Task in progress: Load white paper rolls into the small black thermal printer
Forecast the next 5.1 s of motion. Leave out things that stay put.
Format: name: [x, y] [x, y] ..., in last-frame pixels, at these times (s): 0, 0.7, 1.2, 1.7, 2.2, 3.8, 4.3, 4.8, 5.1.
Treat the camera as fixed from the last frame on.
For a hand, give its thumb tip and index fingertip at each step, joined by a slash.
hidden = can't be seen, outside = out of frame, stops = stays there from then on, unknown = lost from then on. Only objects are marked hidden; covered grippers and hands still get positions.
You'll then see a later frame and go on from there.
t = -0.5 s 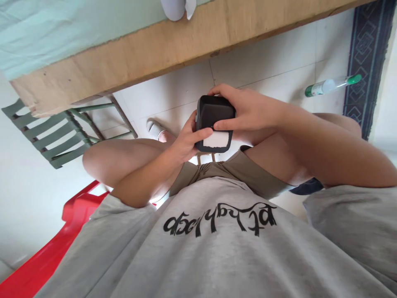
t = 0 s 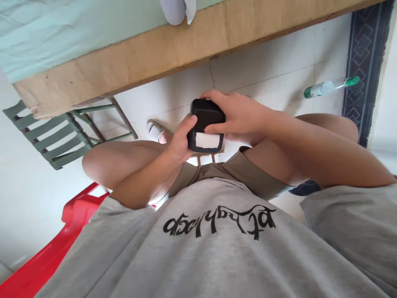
small black thermal printer: [207, 126] [210, 126] [209, 126] [208, 125] [206, 127] [200, 129] [199, 130] stops
thin white paper roll: [208, 140] [211, 137] [209, 139] [213, 121] [209, 128] hidden hidden hidden hidden
thick white paper roll: [174, 10] [174, 10] [174, 10] [174, 10] [174, 10] [174, 10] [189, 67] [198, 103] [202, 119]
left hand: [197, 110]/[203, 115] [192, 108]/[207, 113] [192, 105]/[200, 117] [195, 111]/[205, 116] [195, 110]/[202, 115] [187, 116]/[196, 122] [185, 116]/[195, 123] [186, 115]/[195, 123] [196, 124]/[195, 123]
right hand: [206, 130]/[199, 101] [212, 132]/[198, 101] [207, 132]/[198, 101] [221, 87]/[207, 87] [210, 120]/[208, 116] unknown

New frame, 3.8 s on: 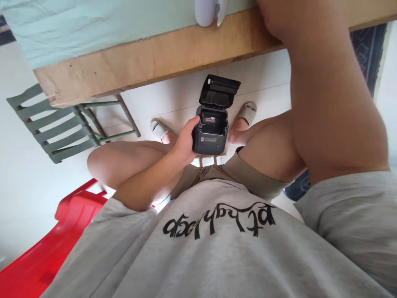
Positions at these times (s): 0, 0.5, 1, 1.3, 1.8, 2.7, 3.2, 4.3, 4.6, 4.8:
small black thermal printer: [211, 127] [210, 129] [211, 128] [211, 131] [214, 129] [220, 125] [218, 128] [219, 130] [220, 131] [216, 131]
thick white paper roll: [206, 11] [212, 64] [215, 100] [217, 117] [214, 118] [223, 128] [219, 142] [221, 148] [223, 149] [218, 147]
left hand: [199, 114]/[208, 121] [198, 115]/[206, 122] [199, 113]/[207, 121] [210, 122]/[206, 122] [206, 114]/[206, 122] [225, 136]/[212, 117] [221, 121]/[212, 118] [224, 129]/[213, 121] [225, 130]/[215, 120] [220, 135]/[213, 119]

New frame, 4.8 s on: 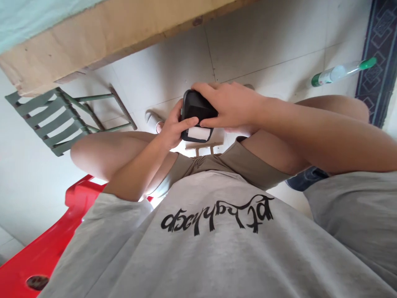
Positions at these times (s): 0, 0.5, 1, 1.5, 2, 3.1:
small black thermal printer: [198, 116] [191, 106] [189, 107] [196, 86] [222, 71] [204, 88]
thick white paper roll: [199, 133] [194, 126] [191, 127] [195, 110] [219, 99] [204, 110]
left hand: [198, 120]/[195, 104] [196, 103]/[187, 95] [191, 104]/[184, 94] [195, 83]/[191, 72] [216, 64]/[218, 62] [184, 68]/[193, 80]
right hand: [200, 122]/[194, 93] [199, 121]/[195, 87] [199, 119]/[181, 81] [205, 87]/[186, 58] [223, 79]/[212, 34] [199, 103]/[201, 59]

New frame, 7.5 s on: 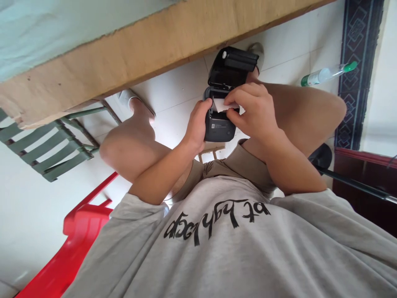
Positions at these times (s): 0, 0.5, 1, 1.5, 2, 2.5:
small black thermal printer: [221, 114] [221, 109] [232, 114] [227, 113] [227, 110] [223, 110]
thick white paper roll: [222, 105] [224, 109] [233, 129] [225, 131] [228, 126] [222, 127]
left hand: [208, 88]/[213, 105] [224, 111]/[214, 103] [235, 129]/[224, 104] [226, 102]/[221, 103] [204, 91]/[219, 98] [201, 86]/[215, 100]
right hand: [230, 108]/[221, 108] [236, 100]/[233, 104] [264, 78]/[249, 75] [227, 121]/[227, 85] [231, 109]/[232, 79] [222, 125]/[226, 83]

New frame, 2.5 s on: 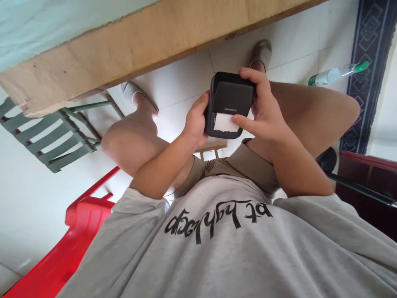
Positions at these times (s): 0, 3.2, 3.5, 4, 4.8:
small black thermal printer: [228, 105] [218, 111] [221, 109] [223, 105] [232, 106]
thick white paper roll: [226, 123] [234, 93] [232, 90] [225, 97] [233, 122]
left hand: [207, 80]/[220, 95] [208, 85]/[211, 103] [214, 86]/[213, 100] [216, 80]/[216, 97] [237, 115]/[224, 97]
right hand: [226, 120]/[232, 78] [227, 98]/[212, 79] [232, 99]/[220, 80] [225, 101]/[225, 104] [253, 72]/[245, 74]

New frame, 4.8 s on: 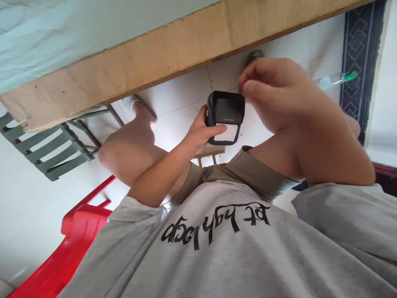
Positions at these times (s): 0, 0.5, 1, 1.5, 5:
small black thermal printer: [225, 118] [213, 116] [218, 116] [217, 118] [211, 120]
thick white paper roll: [226, 132] [213, 132] [220, 130] [219, 133] [175, 6]
left hand: [229, 127]/[217, 108] [213, 106]/[207, 105] [197, 92]/[210, 106] [201, 101]/[208, 107] [198, 102]/[205, 112]
right hand: [242, 89]/[235, 89] [210, 120]/[204, 89] [213, 118]/[202, 88] [214, 126]/[199, 90] [280, 54]/[284, 18]

